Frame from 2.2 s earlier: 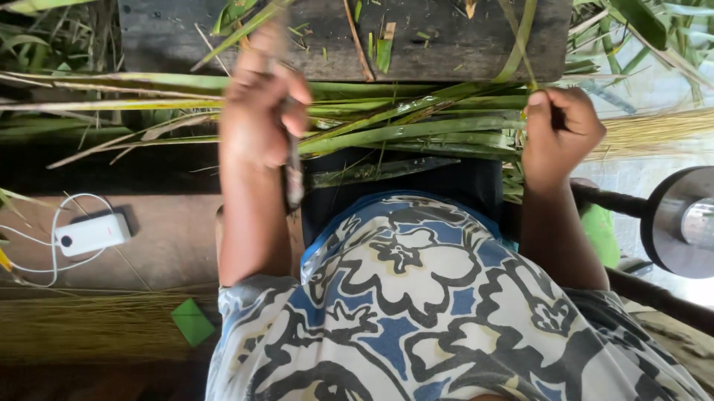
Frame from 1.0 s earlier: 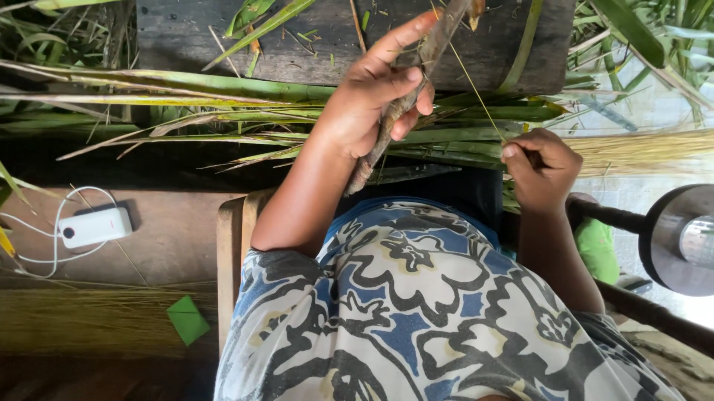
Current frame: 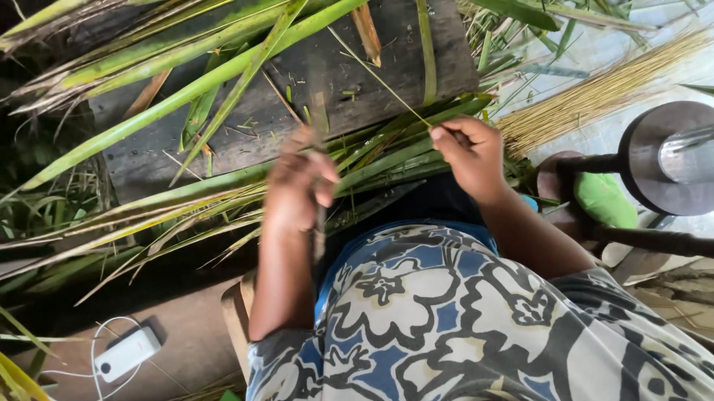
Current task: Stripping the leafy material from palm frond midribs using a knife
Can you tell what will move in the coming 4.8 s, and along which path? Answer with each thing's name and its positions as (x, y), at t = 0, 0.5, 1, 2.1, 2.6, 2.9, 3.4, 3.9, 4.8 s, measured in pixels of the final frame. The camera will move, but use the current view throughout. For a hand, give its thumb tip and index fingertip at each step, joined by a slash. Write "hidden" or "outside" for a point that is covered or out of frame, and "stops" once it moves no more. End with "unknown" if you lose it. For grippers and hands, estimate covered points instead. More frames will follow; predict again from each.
knife: (320, 150) (370, 152) (383, 157) (390, 154) (367, 155) (386, 159) (380, 155) (373, 146) (361, 157)
thin palm midrib: (377, 76) (312, 99) (329, 111) (323, 95) (335, 93) (314, 97) (319, 104) (338, 97) (327, 108)
left hand: (312, 153)/(303, 123) (363, 166)/(363, 126) (375, 178)/(382, 126) (387, 166)/(383, 121) (361, 163)/(355, 117) (379, 169)/(378, 127) (376, 169)/(377, 127) (365, 161)/(365, 120) (356, 173)/(359, 129)
right hand: (434, 132)/(434, 129) (404, 150)/(402, 143) (395, 135)/(393, 133) (402, 139)/(406, 137) (410, 135)/(406, 130) (401, 138)/(401, 135) (396, 126)/(397, 134) (391, 131)/(387, 136) (380, 141)/(379, 136)

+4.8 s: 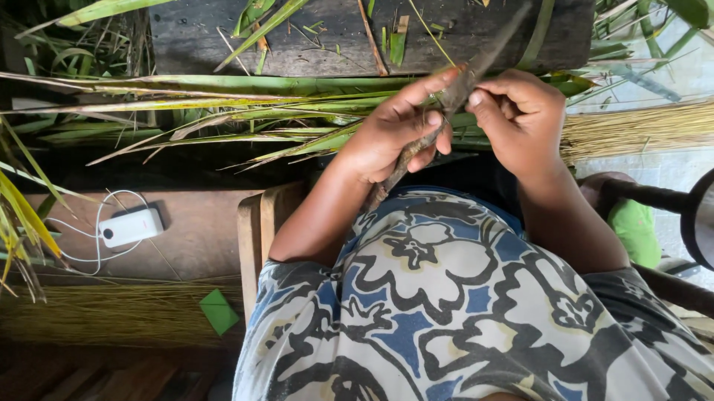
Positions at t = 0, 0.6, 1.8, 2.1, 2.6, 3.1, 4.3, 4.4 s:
knife: (448, 104) (450, 118) (460, 123) (418, 93) (454, 122) (463, 115) (446, 116) (448, 123)
thin palm midrib: (431, 33) (409, 52) (423, 28) (445, 50) (432, 37) (428, 28) (407, 32) (395, 51)
left hand: (439, 120)/(455, 72) (437, 133)/(456, 87) (456, 132)/(471, 86) (420, 96)/(427, 49) (444, 129)/(462, 78) (450, 128)/(462, 73) (433, 132)/(454, 74) (431, 135)/(455, 79)
right hand: (472, 93)/(473, 87) (474, 103)/(475, 111) (501, 94)/(497, 102) (498, 93)/(499, 88) (482, 99)/(487, 100) (483, 92)/(483, 89) (468, 92)/(468, 101) (471, 99)/(473, 107)

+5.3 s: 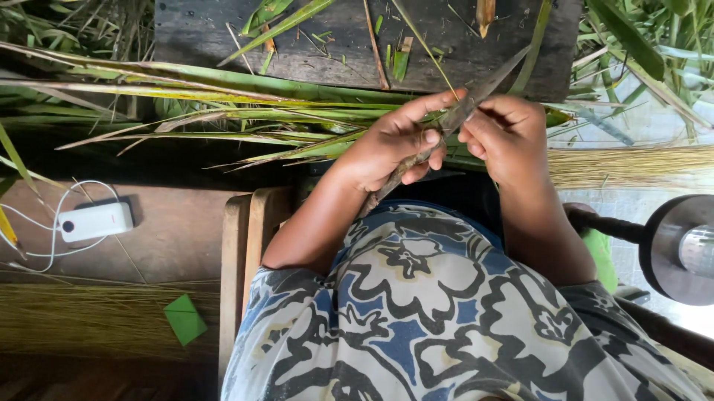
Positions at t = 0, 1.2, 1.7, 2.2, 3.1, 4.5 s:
knife: (446, 126) (414, 109) (444, 98) (450, 105) (455, 111) (439, 105)
thin palm midrib: (426, 47) (503, 46) (430, 34) (431, 33) (439, 31) (413, 25)
left hand: (438, 137)/(457, 94) (405, 114)/(411, 56) (439, 112)/(455, 66) (447, 114)/(463, 70) (451, 120)/(465, 73) (434, 114)/(444, 66)
right hand: (463, 111)/(460, 114) (520, 92)/(517, 88) (477, 104)/(472, 95) (480, 81)/(475, 91) (485, 83)/(479, 83) (462, 81)/(461, 85)

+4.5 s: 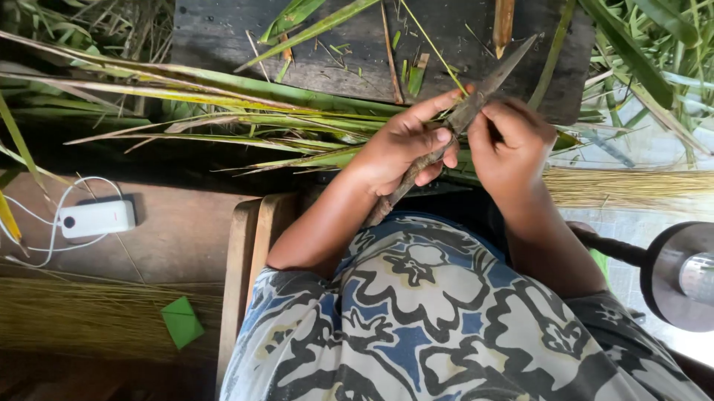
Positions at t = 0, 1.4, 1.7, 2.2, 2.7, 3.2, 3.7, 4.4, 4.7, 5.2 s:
knife: (453, 126) (465, 144) (466, 137) (475, 136) (487, 144) (474, 141) (465, 138) (489, 155) (487, 164) (449, 119)
thin palm midrib: (433, 48) (419, 24) (422, 22) (531, 28) (558, 41) (433, 11) (462, 32) (483, 88) (467, 90) (480, 91)
left hand: (447, 134)/(460, 89) (453, 156)/(480, 115) (457, 148)/(480, 110) (467, 138)/(481, 93) (480, 152)/(497, 101) (466, 151)/(486, 115) (464, 143)/(476, 127) (475, 164)/(505, 124) (469, 165)/(497, 123) (450, 132)/(463, 88)
right hand: (477, 105)/(476, 108) (488, 136)/(481, 139) (493, 131)/(486, 134) (531, 122)/(524, 112) (539, 120)/(540, 111) (499, 151)/(505, 137) (498, 171)/(485, 165) (505, 149)/(500, 150) (510, 152)/(505, 157) (497, 143)/(489, 148)

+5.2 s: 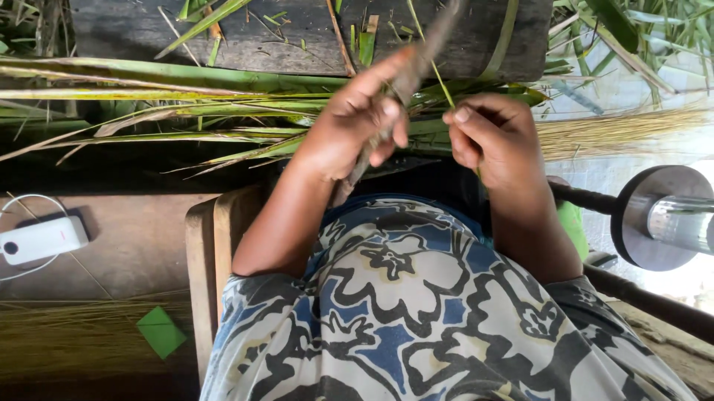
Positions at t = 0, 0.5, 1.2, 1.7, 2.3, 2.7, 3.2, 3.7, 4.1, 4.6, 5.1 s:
knife: (399, 95) (427, 134) (430, 116) (418, 121) (395, 98) (419, 125) (421, 127) (418, 126) (423, 130) (386, 107) (406, 113)
thin palm midrib: (431, 58) (404, 48) (408, 40) (391, 39) (398, 49) (403, 48) (402, 50) (401, 50) (396, 51) (405, 55) (397, 58)
left hand: (402, 110)/(411, 57) (416, 147)/(443, 99) (415, 127)/(430, 76) (410, 133)/(426, 82) (395, 112)/(401, 65) (409, 139)/(426, 92) (410, 140)/(429, 94) (402, 133)/(417, 84) (416, 143)/(434, 90) (388, 104)/(393, 55) (398, 127)/(415, 75)
right hand: (455, 116)/(447, 122) (457, 107)/(450, 113) (447, 103)/(453, 102) (446, 103)/(447, 104) (441, 111)/(443, 107) (443, 109)/(444, 111) (446, 123)/(439, 117) (438, 113)/(434, 109) (452, 107)/(447, 114) (440, 107)/(439, 105) (453, 125)/(450, 119)

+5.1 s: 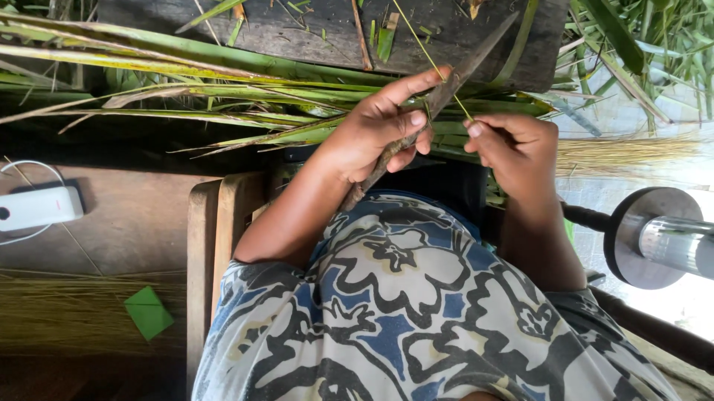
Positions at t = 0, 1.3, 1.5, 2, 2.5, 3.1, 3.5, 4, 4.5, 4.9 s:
knife: (431, 107) (444, 120) (451, 122) (450, 131) (462, 139) (475, 130) (467, 121) (427, 102) (475, 133) (475, 132)
thin palm midrib: (426, 53) (471, 45) (441, 55) outside (379, 16) outside outside (494, 34) (491, 51) (482, 55)
left hand: (424, 119)/(442, 72) (430, 128)/(444, 78) (443, 132)/(463, 87) (447, 136)/(471, 89) (451, 149)/(482, 103) (463, 141)/(491, 100) (461, 135)/(481, 91) (423, 98)/(437, 48) (468, 146)/(493, 96) (467, 144)/(491, 99)
right hand: (474, 125)/(470, 119) (499, 99)/(490, 101) (475, 118)/(465, 118) (475, 115)/(472, 113) (490, 120)/(488, 119) (497, 123)/(501, 120) (504, 117)/(504, 115) (509, 112)/(510, 102) (503, 112)/(504, 108) (501, 117)/(505, 115)

